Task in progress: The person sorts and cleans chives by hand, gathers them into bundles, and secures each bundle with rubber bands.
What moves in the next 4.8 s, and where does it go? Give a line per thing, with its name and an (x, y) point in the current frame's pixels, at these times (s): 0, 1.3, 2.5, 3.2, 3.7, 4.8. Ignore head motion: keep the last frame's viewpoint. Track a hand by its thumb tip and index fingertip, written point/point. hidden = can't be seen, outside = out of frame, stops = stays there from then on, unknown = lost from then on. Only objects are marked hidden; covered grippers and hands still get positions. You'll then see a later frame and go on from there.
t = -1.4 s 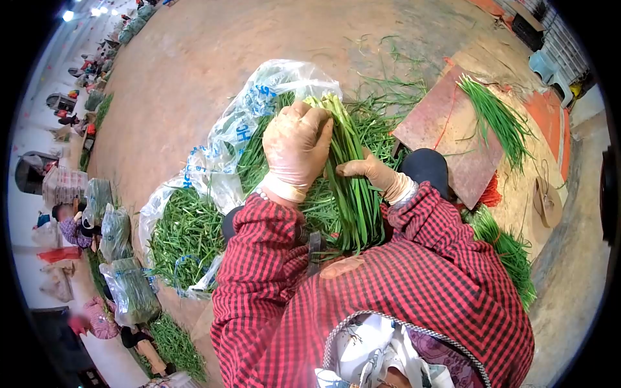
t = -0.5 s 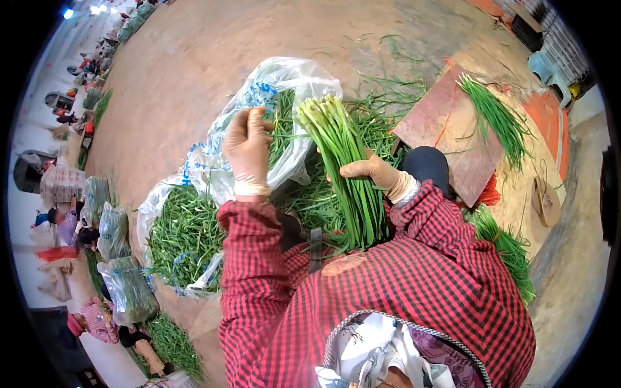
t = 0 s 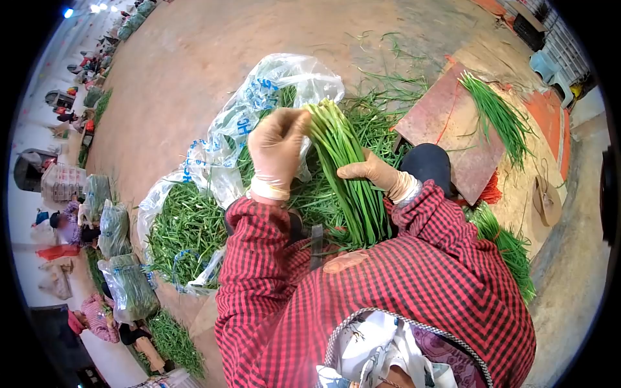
bunch of green chives: (350, 173) (482, 115) (313, 162) (289, 163) (303, 162) (314, 149)
left hand: (301, 114)/(299, 110) (348, 124)/(350, 119) (242, 85)/(246, 87) (240, 95)/(240, 86) (272, 90)/(269, 83) (271, 68)/(284, 65)
right hand: (339, 172)/(327, 155) (529, 69)/(517, 64) (311, 166)/(310, 164) (264, 142)/(266, 129) (273, 129)/(283, 127) (292, 153)/(294, 89)

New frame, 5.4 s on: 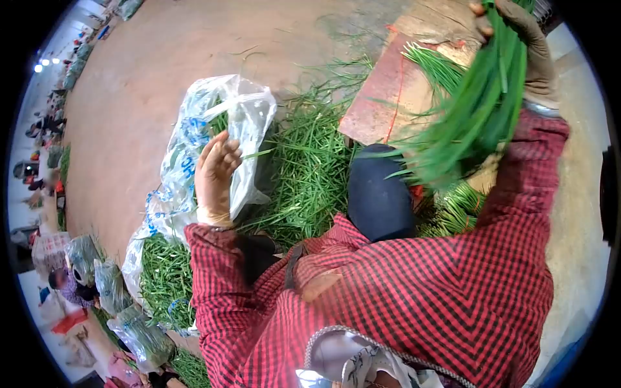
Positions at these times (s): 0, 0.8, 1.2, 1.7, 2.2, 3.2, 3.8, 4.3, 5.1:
bunch of green chives: (483, 92) (384, 115) (365, 92) stops
clear plastic bag of chives with blue lettering: (219, 145) (219, 145) (214, 170) (195, 170) (200, 161) (208, 130) (197, 127) (207, 136) (198, 143)
thick bunch of green chives: hidden hidden hidden hidden hidden (200, 114) (201, 121) (202, 137) (177, 149)
left hand: (214, 145)/(224, 134) (185, 206)/(188, 201) (188, 201)/(189, 197) (178, 204)/(184, 202) (164, 167)/(150, 164) (204, 110)/(189, 109) (207, 119)/(200, 118) (210, 132)/(194, 126) (177, 152)/(174, 148)
right hand: (484, 7)/outside (351, 100)/(353, 65) (222, 159)/(217, 150) (206, 182)/(200, 177) (210, 92)/(212, 83) (193, 86)/(206, 85) (192, 101)/(203, 96) (211, 102)/(212, 98) (177, 94)/(178, 102)

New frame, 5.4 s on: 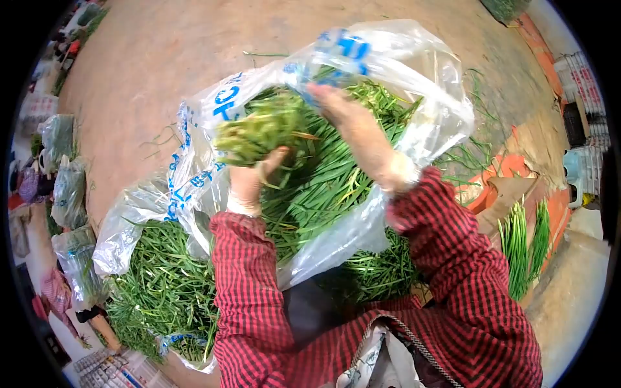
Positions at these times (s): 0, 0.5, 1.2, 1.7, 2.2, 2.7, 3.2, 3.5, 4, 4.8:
clear plastic bag of chives with blue lettering: (325, 150) (317, 159) (309, 182) stops
thick bunch of green chives: (272, 138) (247, 164) outside (467, 311) (441, 287) (444, 290) (446, 282) (455, 294) (416, 325) outside
left hand: (281, 152)/(260, 124) (251, 185)/(241, 164) (135, 382)/(120, 358) (458, 350)/(469, 333) (455, 308)/(463, 306) (478, 339)/(482, 322) (440, 310)/(450, 302) (422, 299)/(448, 295) (421, 332)/(428, 331) outside
right hand: (331, 92)/(309, 90) (334, 109)/(332, 93) outside/(229, 384) (461, 330)/(467, 294) (432, 295)/(450, 267) (455, 298)/(451, 262) (472, 295)/(467, 276) (453, 316)/(461, 288) (441, 339)/(428, 335) (462, 306)/(451, 290)

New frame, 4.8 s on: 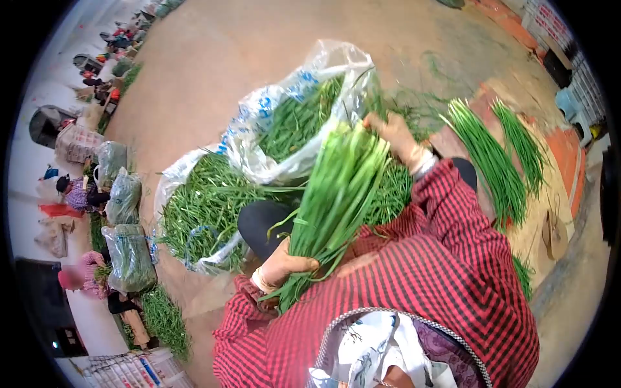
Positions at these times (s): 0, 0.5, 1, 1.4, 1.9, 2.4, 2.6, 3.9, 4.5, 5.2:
thick bunch of green chives: (330, 209) (313, 205) (341, 214) (338, 212) (325, 216) (327, 215) (325, 217) (315, 214) (338, 221) (319, 221)
left hand: (317, 264)/(324, 234) (313, 254)/(321, 231) (320, 275)/(332, 246) (322, 268)/(336, 241) (307, 271)/(320, 253) (311, 270)/(321, 244) (306, 272)/(313, 248) (305, 270)/(311, 249) (314, 272)/(313, 241) (298, 268)/(288, 231)
right hand: (368, 116)/(366, 120) (366, 159)/(363, 125) (388, 132)/(384, 129) (372, 164)/(363, 161) (411, 136)/(409, 134) (376, 186)/(378, 183) (389, 161)/(390, 160) (364, 181)/(363, 179) (368, 158)/(364, 163) (397, 141)/(401, 132)

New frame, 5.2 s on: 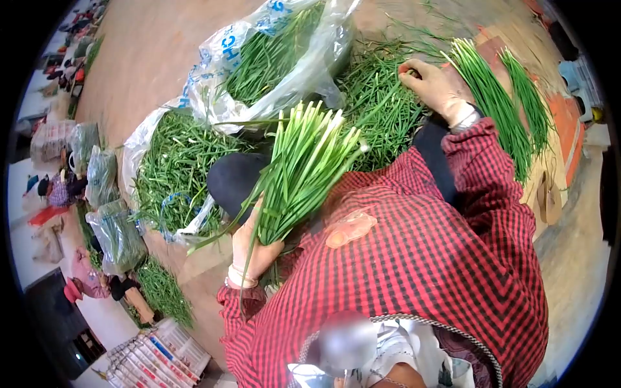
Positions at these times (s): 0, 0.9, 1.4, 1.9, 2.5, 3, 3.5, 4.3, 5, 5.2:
thick bunch of green chives: (301, 177) (327, 185) (330, 185) (328, 183) (324, 183) (327, 183) (326, 184) (318, 187) stops
left hand: (280, 235)/(264, 193) (286, 239)/(282, 189) (282, 230)/(293, 184) (277, 228)/(284, 186) (279, 226)/(279, 186) (275, 229)/(285, 186) (277, 230)/(284, 187) (275, 226)/(266, 195) (274, 226)/(261, 203) (272, 225)/(261, 203)
right hand: (395, 76)/(399, 67) (353, 60)/(349, 76) (313, 140)/(325, 131) (355, 128)/(347, 116) (384, 138)/(373, 130) (363, 110)/(347, 95) (353, 134)/(344, 125) (377, 147)/(374, 140) (360, 135)/(362, 146) (355, 138)/(358, 145)

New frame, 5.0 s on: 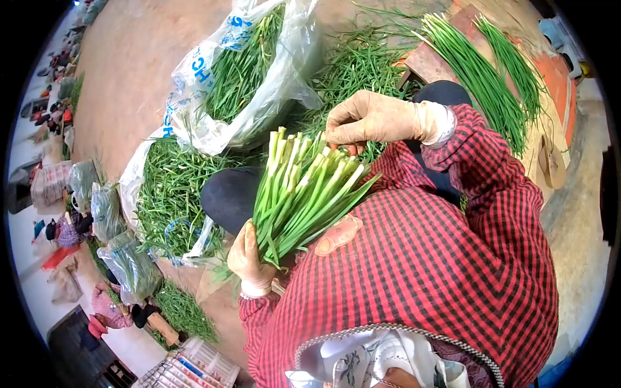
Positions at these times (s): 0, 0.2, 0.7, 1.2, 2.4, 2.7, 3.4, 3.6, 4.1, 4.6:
thick bunch of green chives: (301, 199) (302, 199) (283, 181) (275, 127) (320, 136) (323, 144) (221, 138) (211, 144) (235, 142) (238, 140)
left hand: (268, 241)/(249, 223) (266, 240)/(248, 223) (264, 237)/(231, 210) (279, 191)/(234, 156) (236, 94)/(244, 58) (226, 95)/(247, 58) (116, 142)/(116, 126) (110, 158)/(109, 148) (132, 160)/(134, 150) (138, 159)/(140, 149)
right hand: (327, 143)/(334, 152) (323, 147)/(330, 152) (401, 36)/(397, 33) (301, 161)/(276, 151) (308, 66)/(298, 15) (216, 109)/(195, 65) (370, 129)/(365, 106) (348, 70)/(340, 65) (300, 147)/(299, 136) (312, 148)/(318, 133)

